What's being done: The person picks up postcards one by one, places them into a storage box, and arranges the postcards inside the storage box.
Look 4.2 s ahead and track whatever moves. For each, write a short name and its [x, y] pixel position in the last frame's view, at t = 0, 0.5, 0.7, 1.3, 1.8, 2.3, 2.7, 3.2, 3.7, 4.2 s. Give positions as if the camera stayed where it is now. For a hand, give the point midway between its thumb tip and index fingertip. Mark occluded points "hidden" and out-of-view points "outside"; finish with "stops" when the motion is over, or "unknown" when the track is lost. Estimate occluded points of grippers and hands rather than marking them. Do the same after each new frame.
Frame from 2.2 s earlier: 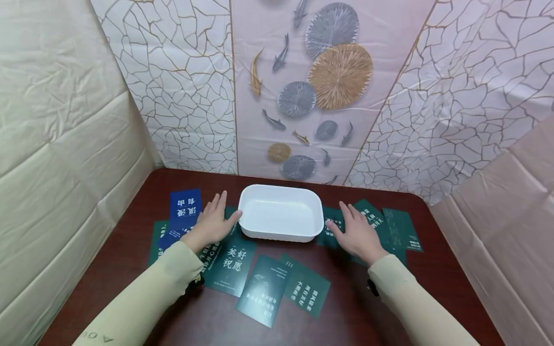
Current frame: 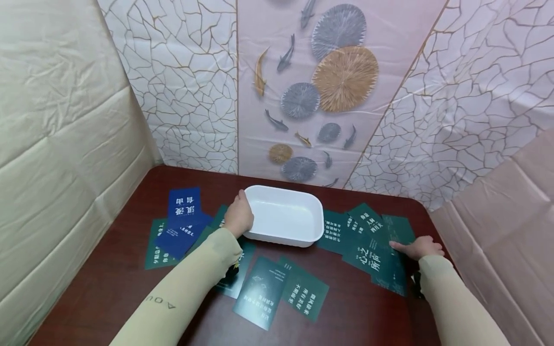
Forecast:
dark green postcard with small print: [399, 233] [400, 232] [400, 232] [400, 231] [401, 230] [399, 230] [390, 221] [332, 195] [304, 206] [296, 214]
right hand: [413, 242] [413, 240] [414, 240] [415, 237] [413, 240] [420, 229] [411, 216] [354, 190] [323, 198] [311, 204]

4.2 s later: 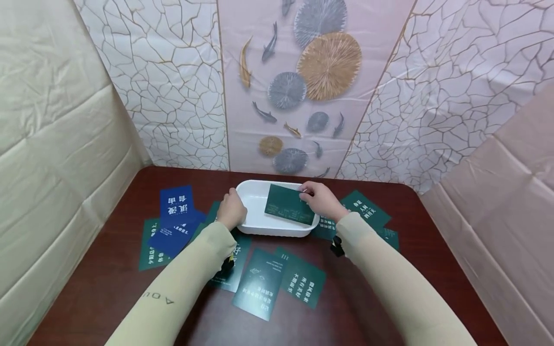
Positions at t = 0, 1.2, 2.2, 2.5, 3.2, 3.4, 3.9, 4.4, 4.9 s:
dark green postcard with small print: [290, 204] [280, 214] stops
right hand: [304, 194] [294, 207] [292, 210] [292, 207] [351, 189] [364, 198] [379, 211] stops

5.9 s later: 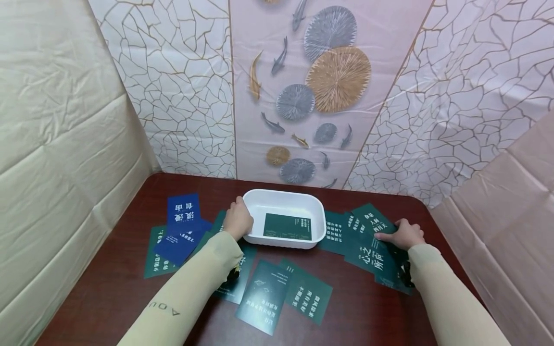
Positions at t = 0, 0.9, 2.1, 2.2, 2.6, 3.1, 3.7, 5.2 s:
green postcard reading 你是人间四月天: [375, 223] [377, 221] [375, 216] [371, 214] [355, 204] [334, 195] [304, 197] [287, 225]
right hand: [392, 229] [393, 228] [399, 214] [395, 211] [379, 201] [358, 192] [328, 191] [303, 214]

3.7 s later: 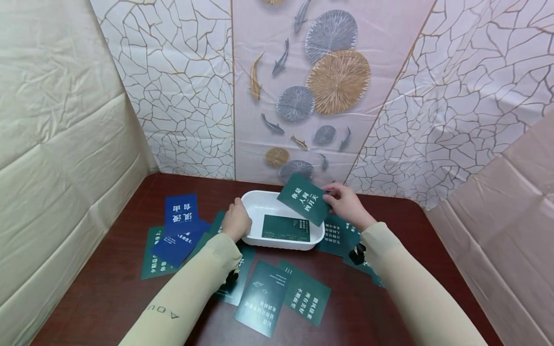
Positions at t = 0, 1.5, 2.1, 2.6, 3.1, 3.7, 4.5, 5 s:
green postcard reading 你是人间四月天: [304, 199] [285, 227] stops
right hand: [327, 192] [302, 216] [300, 219] [299, 220] [305, 204] [357, 215] [368, 232] [367, 232]

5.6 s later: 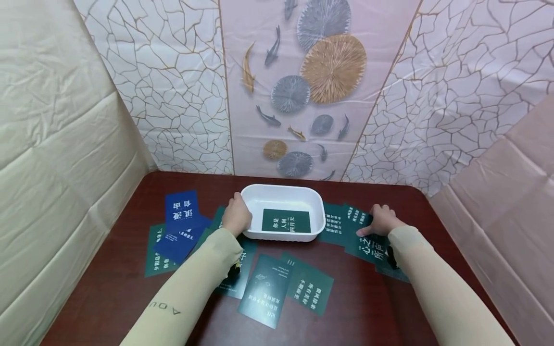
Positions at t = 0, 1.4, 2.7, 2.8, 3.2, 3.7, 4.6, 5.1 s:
green postcard with three lines of white text: [360, 220] [363, 218] [386, 212] [385, 210] [369, 192] [339, 180] [291, 201] [290, 210]
right hand: [368, 221] [371, 219] [401, 205] [402, 202] [387, 185] [357, 175] [305, 191] [300, 197]

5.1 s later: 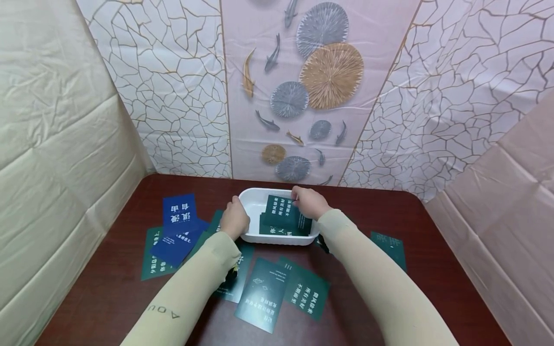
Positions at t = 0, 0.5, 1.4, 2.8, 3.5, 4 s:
green postcard with three lines of white text: [288, 214] [282, 220] [280, 223] stops
right hand: [297, 201] [291, 208] [290, 213] [289, 217] [296, 207] [341, 198]

